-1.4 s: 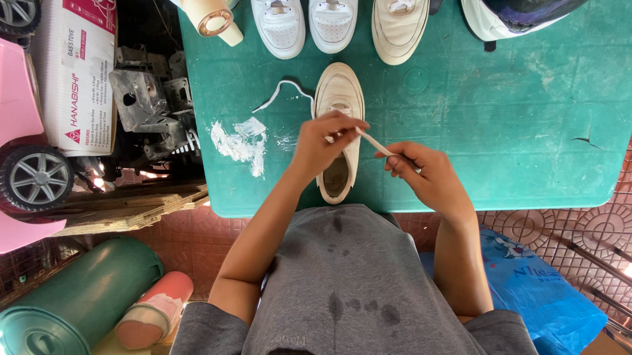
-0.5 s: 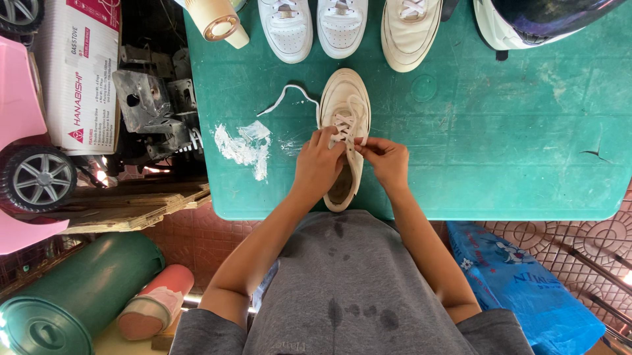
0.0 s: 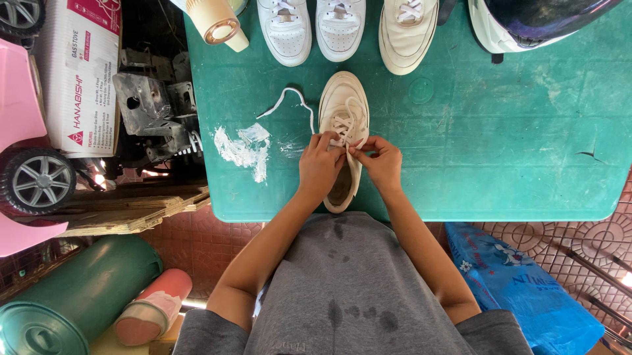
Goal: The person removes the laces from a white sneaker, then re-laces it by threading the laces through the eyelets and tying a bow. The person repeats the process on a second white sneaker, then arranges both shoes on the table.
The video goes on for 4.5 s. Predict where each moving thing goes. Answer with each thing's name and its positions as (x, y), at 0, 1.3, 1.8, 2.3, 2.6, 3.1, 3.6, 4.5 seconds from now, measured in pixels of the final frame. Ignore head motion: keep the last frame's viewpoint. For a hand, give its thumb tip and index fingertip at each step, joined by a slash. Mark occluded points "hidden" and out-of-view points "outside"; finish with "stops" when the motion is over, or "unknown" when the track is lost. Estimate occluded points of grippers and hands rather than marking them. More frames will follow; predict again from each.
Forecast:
white shoelace: (342, 130) (345, 140) (340, 143) (341, 144) (338, 143) (339, 142) (338, 136) (349, 145)
left hand: (346, 156)/(344, 152) (334, 152)/(342, 154) (347, 160)/(344, 166) (347, 179)/(344, 179) (332, 152)/(334, 140) (331, 148)/(327, 144) (333, 136)/(331, 132) (367, 190)/(367, 177)
right hand: (352, 148)/(357, 143) (349, 157)/(348, 147) (339, 196)/(332, 189) (349, 167)/(360, 157) (348, 165)/(344, 150) (347, 154)/(347, 150) (354, 159)/(352, 152) (388, 179)/(382, 173)

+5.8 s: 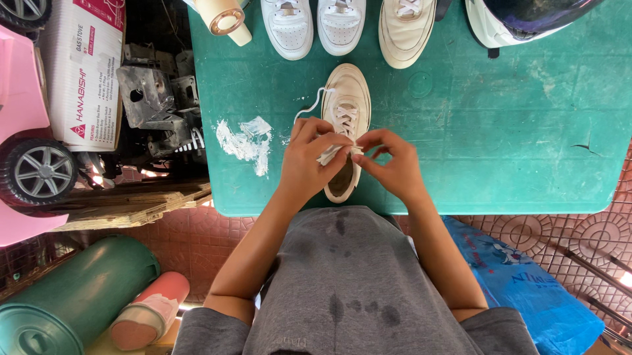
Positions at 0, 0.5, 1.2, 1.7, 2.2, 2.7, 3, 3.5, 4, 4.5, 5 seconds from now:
left hand: (344, 149)/(347, 141) (342, 158)/(339, 153) (349, 155)/(346, 154) (346, 158)/(344, 145) (342, 163)/(340, 135) (333, 159)/(339, 136) (338, 159)/(342, 141) stops
right hand: (353, 159)/(360, 140) (354, 156)/(359, 149) (359, 152)/(359, 147) (397, 132)/(395, 130) (365, 153)/(365, 140) (381, 145)/(384, 142) (361, 152)/(361, 141) (377, 150)/(382, 147) (362, 152)/(367, 148) (361, 153)/(364, 144) (377, 151)/(380, 143)

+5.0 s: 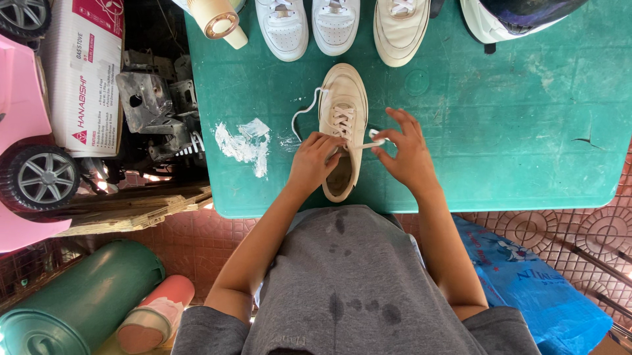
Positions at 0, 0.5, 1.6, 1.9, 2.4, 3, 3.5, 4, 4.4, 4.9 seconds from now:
left hand: (338, 155)/(343, 143) (338, 155)/(343, 142) (336, 143)/(340, 131) (347, 160)/(346, 143) (355, 175)/(350, 169) (337, 166)/(337, 145) (329, 147)/(327, 143) (327, 144)/(329, 143) (326, 147)/(329, 144) (283, 120)/(287, 118)
right hand: (375, 150)/(377, 143) (364, 151)/(369, 148) (344, 143)/(345, 139) (356, 145)/(350, 142) (378, 152)/(368, 149) (364, 143)/(355, 135) (344, 153)/(347, 152) (340, 152)/(345, 154) (338, 149)/(341, 149) (344, 155)/(350, 124)

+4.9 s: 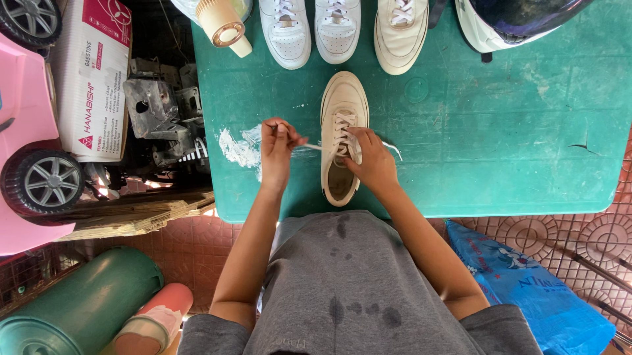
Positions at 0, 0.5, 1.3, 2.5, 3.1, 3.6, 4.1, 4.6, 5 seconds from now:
white shoelace: (339, 141) (341, 140) (341, 139) (342, 136) (340, 136) (344, 136) (340, 154) (343, 140) (340, 141)
left hand: (285, 126)/(288, 125) (333, 156)/(327, 153) (329, 156)/(325, 153) (328, 155)/(326, 143) (323, 153)/(323, 153) (326, 155)/(329, 141) (352, 136)/(358, 141) (321, 142)/(317, 146) (325, 145)/(325, 134)
right hand: (345, 161)/(350, 131) (344, 163)/(345, 134) (342, 165)/(345, 135) (343, 166)/(346, 135) (344, 165)/(348, 136) (354, 154)/(364, 154) (345, 169)/(355, 132) (355, 163)/(363, 140) (352, 168)/(360, 147)

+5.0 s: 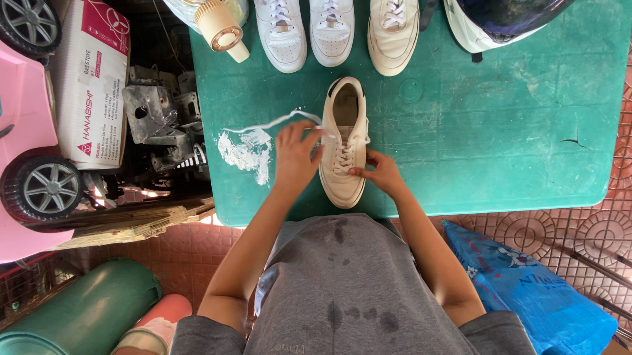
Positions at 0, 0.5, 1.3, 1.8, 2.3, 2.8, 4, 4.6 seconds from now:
left hand: (322, 149)/(322, 139) (340, 169)/(341, 164) (340, 162)/(345, 157) (337, 159)/(341, 153) (338, 159)/(342, 153) (338, 158)/(343, 153) (339, 159)/(345, 149) (338, 151)/(340, 146)
right hand: (349, 171)/(357, 151) (356, 166)/(356, 161) (354, 162)/(354, 154) (353, 162)/(353, 155) (353, 160)/(353, 154) (357, 156)/(358, 151) (353, 156)/(357, 148) (353, 149)/(352, 146)

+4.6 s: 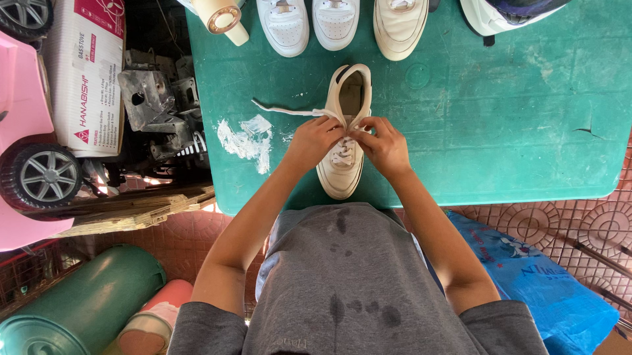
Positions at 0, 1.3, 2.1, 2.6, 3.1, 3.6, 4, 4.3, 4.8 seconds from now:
left hand: (340, 140)/(342, 134) (343, 144)/(348, 138) (342, 131)/(335, 117) (334, 129)/(331, 129) (343, 133)/(336, 131) (345, 137)/(339, 138) (342, 133)/(346, 116) (344, 130)/(343, 122) (344, 144)/(344, 130)
right hand: (355, 138)/(354, 134) (359, 145)/(362, 137) (361, 134)/(369, 123) (370, 128)/(372, 125) (361, 132)/(366, 121) (358, 133)/(361, 130) (364, 136)/(358, 121) (358, 128)/(359, 116) (360, 127)/(368, 111)

